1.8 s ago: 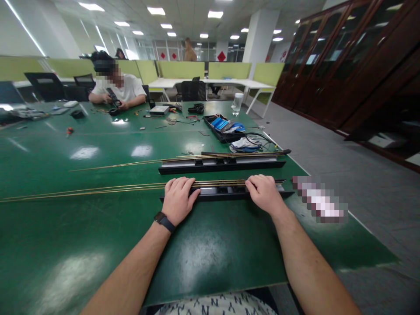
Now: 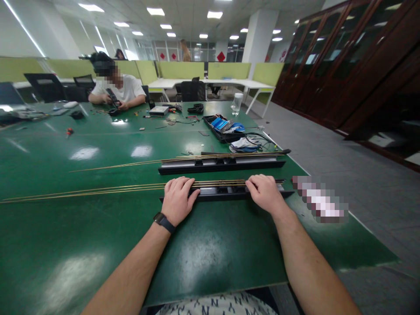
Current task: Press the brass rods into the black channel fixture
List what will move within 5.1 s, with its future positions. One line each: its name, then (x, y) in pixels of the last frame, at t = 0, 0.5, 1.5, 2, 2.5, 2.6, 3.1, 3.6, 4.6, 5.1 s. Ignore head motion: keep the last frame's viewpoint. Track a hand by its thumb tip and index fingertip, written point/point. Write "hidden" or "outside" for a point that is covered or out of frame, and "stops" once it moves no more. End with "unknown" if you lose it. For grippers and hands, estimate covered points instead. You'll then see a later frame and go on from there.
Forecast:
left hand: (198, 190)/(196, 181) (198, 190)/(195, 180) (198, 190)/(195, 180) (198, 190)/(195, 180) (198, 190)/(196, 180) (198, 190)/(196, 180) (204, 189)/(201, 178) (223, 189)/(220, 182) (200, 190)/(197, 180) (199, 190)/(196, 181)

